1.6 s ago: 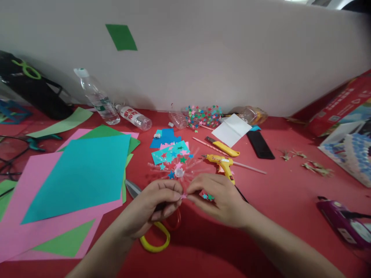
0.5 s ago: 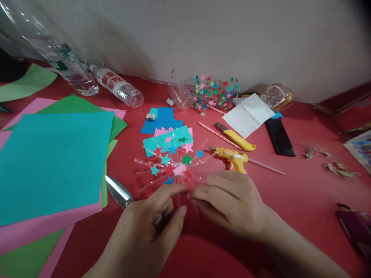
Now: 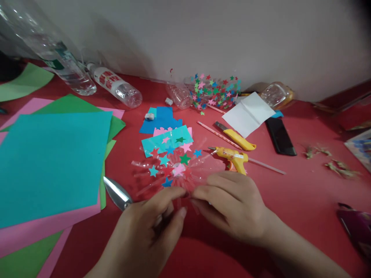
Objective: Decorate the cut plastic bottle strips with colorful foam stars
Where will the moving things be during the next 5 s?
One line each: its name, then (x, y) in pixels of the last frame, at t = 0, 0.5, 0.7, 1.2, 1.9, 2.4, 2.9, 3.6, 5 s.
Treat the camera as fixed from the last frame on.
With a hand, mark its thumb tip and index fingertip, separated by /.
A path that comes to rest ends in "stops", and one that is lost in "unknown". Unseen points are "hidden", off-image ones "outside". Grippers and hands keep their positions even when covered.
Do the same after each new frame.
small pink foam star: (188, 195) (187, 194) (186, 193) (183, 192) (181, 187) stops
left hand: (181, 210)/(187, 192) (180, 206)/(186, 198) (179, 203)/(185, 203) (181, 198)/(182, 199) (178, 193)/(178, 189) (178, 191)/(175, 190) (182, 194)/(180, 192) (176, 192)/(179, 186) (180, 193)/(179, 190)
right hand: (198, 194)/(197, 202) (192, 195)/(192, 200) (192, 197)/(191, 200) (191, 193)/(186, 195) (189, 194)/(183, 192) stops

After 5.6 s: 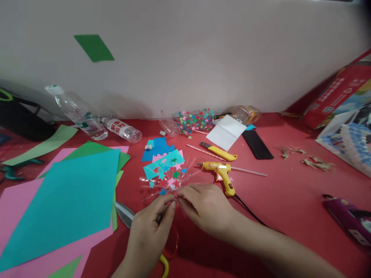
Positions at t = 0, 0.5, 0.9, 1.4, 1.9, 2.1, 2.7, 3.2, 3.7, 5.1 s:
left hand: (173, 204)/(175, 199) (171, 202)/(176, 197) (171, 202)/(172, 192) (155, 190)/(158, 178) (162, 192)/(165, 180) (162, 192)/(166, 181) (162, 192)/(166, 182) (161, 192)/(165, 181) (162, 192)/(165, 181) (155, 187)/(157, 182)
right hand: (181, 199)/(177, 198) (181, 200)/(181, 203) (181, 198)/(180, 201) (181, 201)/(177, 200) (178, 200)/(175, 197) (178, 199)/(173, 193) (178, 200)/(172, 193) (179, 198)/(174, 192) (178, 200)/(174, 197) (197, 192)/(191, 187)

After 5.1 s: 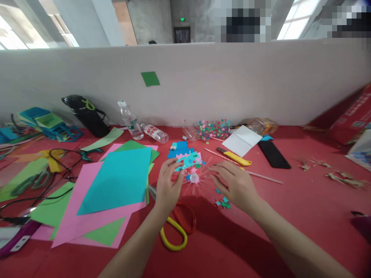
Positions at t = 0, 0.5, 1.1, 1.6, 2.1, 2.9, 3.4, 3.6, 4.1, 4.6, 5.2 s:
yellow hot glue gun: (232, 167) (232, 167) (232, 167) (233, 171) (234, 170) (234, 170) (252, 163) (249, 162) (242, 165) (240, 166) (238, 167)
small light green foam star: hidden hidden hidden hidden hidden hidden (235, 177) (235, 177) (234, 178) (232, 180) (239, 185)
left hand: (183, 170)/(184, 166) (178, 165)/(175, 178) (228, 200)/(218, 209) (243, 217)/(237, 221) (235, 213)/(237, 209) (227, 210)/(231, 201) (263, 203)/(254, 181) (261, 214)/(246, 186) (246, 200)/(239, 187) (227, 190)/(231, 189) (236, 183)/(236, 182)
right hand: (214, 176)/(210, 173) (222, 177)/(219, 176) (231, 174)/(229, 173) (237, 179)/(239, 179) (241, 180)/(237, 178) (243, 180)/(239, 167) (257, 171)/(254, 161) (256, 172)/(251, 161) (249, 174)/(244, 164) (248, 175)/(242, 165) (246, 175)/(242, 166)

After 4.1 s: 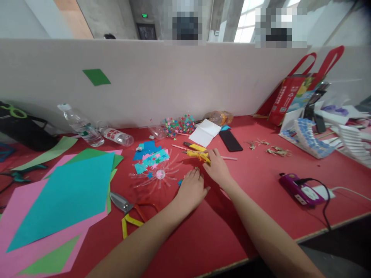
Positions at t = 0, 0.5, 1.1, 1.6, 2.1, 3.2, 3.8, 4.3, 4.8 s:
yellow hot glue gun: (201, 156) (199, 157) (199, 159) (194, 161) (185, 166) (185, 166) (193, 161) (167, 139) (174, 146)
small light green foam star: (195, 169) (195, 171) (198, 174) (201, 177) (183, 162) (173, 162) (154, 152) (164, 158) (176, 164)
left hand: (207, 185)/(202, 176) (191, 181)/(196, 180) (199, 173)/(201, 172) (197, 176)/(199, 179) (178, 162)/(179, 168) (171, 160)/(168, 168) (151, 151)/(152, 158) (163, 158)/(163, 166) (176, 168)/(177, 172)
right hand: (208, 163)/(204, 154) (207, 163)/(202, 156) (207, 164)/(204, 157) (201, 171)/(199, 167) (183, 161)/(187, 168) (188, 164)/(195, 169) (198, 162)/(206, 166) (179, 155)/(181, 153) (179, 165)/(182, 166)

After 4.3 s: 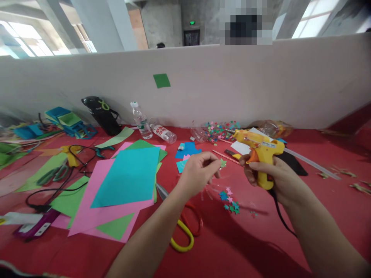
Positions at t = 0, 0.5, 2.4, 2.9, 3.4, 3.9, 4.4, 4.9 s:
yellow hot glue gun: (261, 149) (256, 157) (260, 172) (258, 173) (257, 173) (282, 151) (243, 172) (242, 169)
small light green foam star: (223, 164) (237, 174) (211, 150) (211, 150) (212, 150) (208, 151) (217, 169) (231, 191)
left hand: (222, 164)/(221, 172) (236, 178)/(237, 183) (210, 155)/(211, 157) (209, 155)/(211, 158) (209, 155)/(211, 158) (208, 154)/(208, 158) (219, 171)/(215, 178) (228, 194)/(227, 198)
right hand: (246, 166)/(245, 162) (237, 175)/(239, 177) (240, 180)/(232, 166) unknown

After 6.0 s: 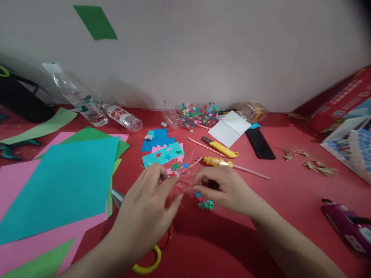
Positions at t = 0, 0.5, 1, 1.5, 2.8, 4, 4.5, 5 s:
clear plastic bottle top cut into strips with stars: (180, 177) (177, 170) (176, 171) (176, 170) (176, 172) (171, 189) (175, 192) (176, 194)
small light green foam star: (193, 190) (183, 190) (185, 189) (184, 190) (179, 189) hidden hidden hidden
left hand: (177, 190)/(179, 178) (174, 187)/(182, 186) (174, 189)/(184, 187) (177, 192)/(184, 190) (176, 189)/(181, 191) (180, 177)/(178, 182) (181, 180)/(179, 186) (182, 178)/(179, 187)
right hand: (196, 188)/(196, 191) (191, 190)/(191, 197) (192, 187)/(190, 194) (192, 187)/(189, 194) (190, 188)/(185, 189) (194, 189)/(195, 189) (196, 187)/(197, 188) (197, 187)/(197, 187)

